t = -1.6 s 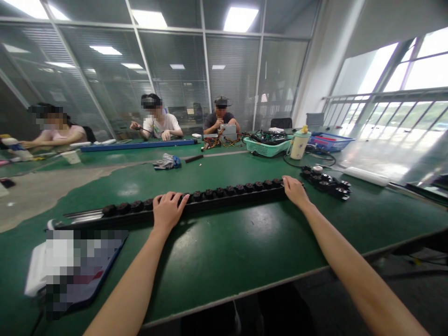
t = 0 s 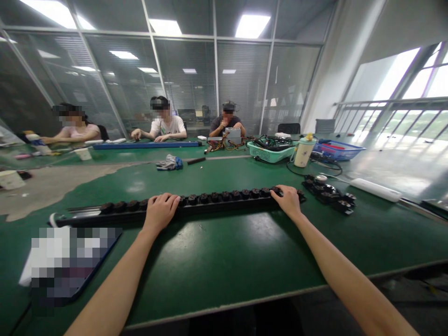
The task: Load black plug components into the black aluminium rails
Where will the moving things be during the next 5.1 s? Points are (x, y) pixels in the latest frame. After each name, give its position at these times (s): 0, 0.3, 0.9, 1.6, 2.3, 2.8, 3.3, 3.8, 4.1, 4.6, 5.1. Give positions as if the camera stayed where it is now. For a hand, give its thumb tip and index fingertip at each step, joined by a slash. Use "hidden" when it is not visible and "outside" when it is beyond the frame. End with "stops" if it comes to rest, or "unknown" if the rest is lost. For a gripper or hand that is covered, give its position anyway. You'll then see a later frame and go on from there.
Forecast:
black plug module: (277, 192) (278, 192) (279, 192) (278, 191) (276, 191) (281, 192) (281, 192) (284, 191) stops

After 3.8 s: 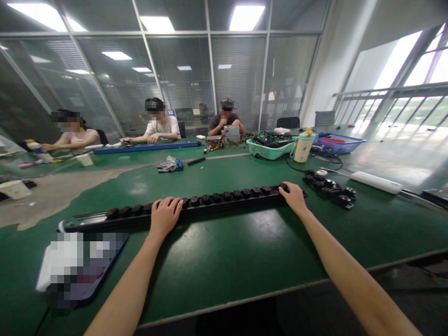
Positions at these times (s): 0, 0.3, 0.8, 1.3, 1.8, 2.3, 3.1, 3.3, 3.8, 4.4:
black plug module: (285, 189) (285, 188) (285, 188) (286, 189) (288, 187) (291, 187) (297, 186) (299, 188) (297, 189) (297, 191)
right hand: (280, 187)/(280, 184) (280, 187)/(281, 185) (279, 188)/(281, 184) (281, 188)/(282, 184) (282, 187)/(283, 184) (285, 186)/(285, 184) (292, 185)/(293, 183) (295, 187)/(297, 184) (297, 190)/(297, 184) (261, 189)/(259, 188)

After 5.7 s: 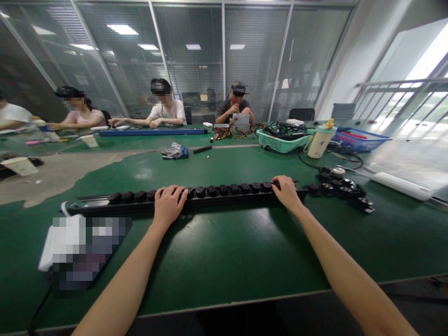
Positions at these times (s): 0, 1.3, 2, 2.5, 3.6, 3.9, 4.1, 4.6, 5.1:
right hand: (273, 185)/(271, 183) (274, 184)/(271, 185) (275, 184)/(273, 184) (276, 184)/(275, 184) (279, 184)/(277, 184) stops

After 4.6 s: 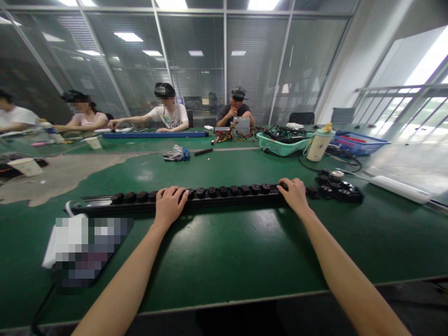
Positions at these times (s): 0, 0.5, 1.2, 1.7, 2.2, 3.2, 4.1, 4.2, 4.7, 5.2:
black plug module: (283, 187) (284, 187) (288, 187) (290, 186) (297, 186) (310, 187) (314, 193) stops
right hand: (279, 185)/(279, 183) (281, 185)/(279, 183) (285, 185)/(283, 183) (287, 185)/(285, 183) (294, 185)/(292, 182) (306, 186)/(307, 180) (285, 180)/(284, 179) (267, 184)/(269, 184) (262, 186)/(262, 187) (264, 186)/(263, 188)

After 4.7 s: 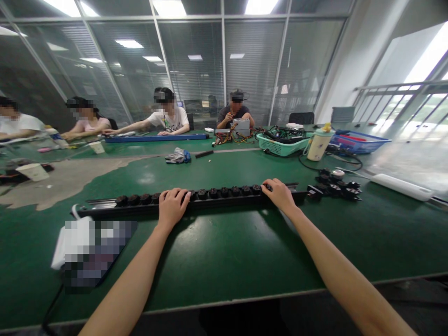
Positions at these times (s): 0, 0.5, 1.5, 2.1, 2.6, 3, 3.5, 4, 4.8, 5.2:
black plug module: (267, 188) (268, 188) (269, 188) (268, 188) (270, 188) (273, 187) (275, 187) (278, 186) (282, 186) (286, 185)
right hand: (263, 186)/(263, 187) (265, 186)/(264, 188) (264, 187)/(265, 185) (264, 186)/(264, 185) (266, 186)/(265, 186) (268, 186)/(268, 186) (270, 186)/(270, 186) (272, 186)/(274, 185) (277, 187)/(278, 186) (280, 187)/(284, 185)

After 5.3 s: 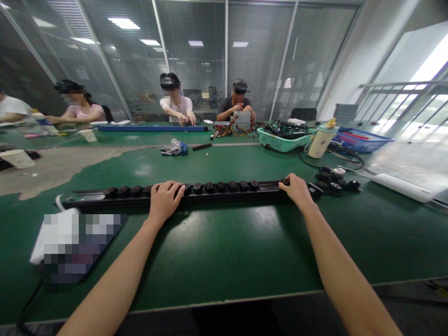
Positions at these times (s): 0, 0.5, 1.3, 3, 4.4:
black plug module: (286, 182) (289, 182) (299, 182) (323, 175) hidden
right hand: (280, 183)/(284, 182) (283, 183)/(288, 181) (295, 182)/(300, 181) (309, 175)/(308, 174) (250, 185)/(250, 183)

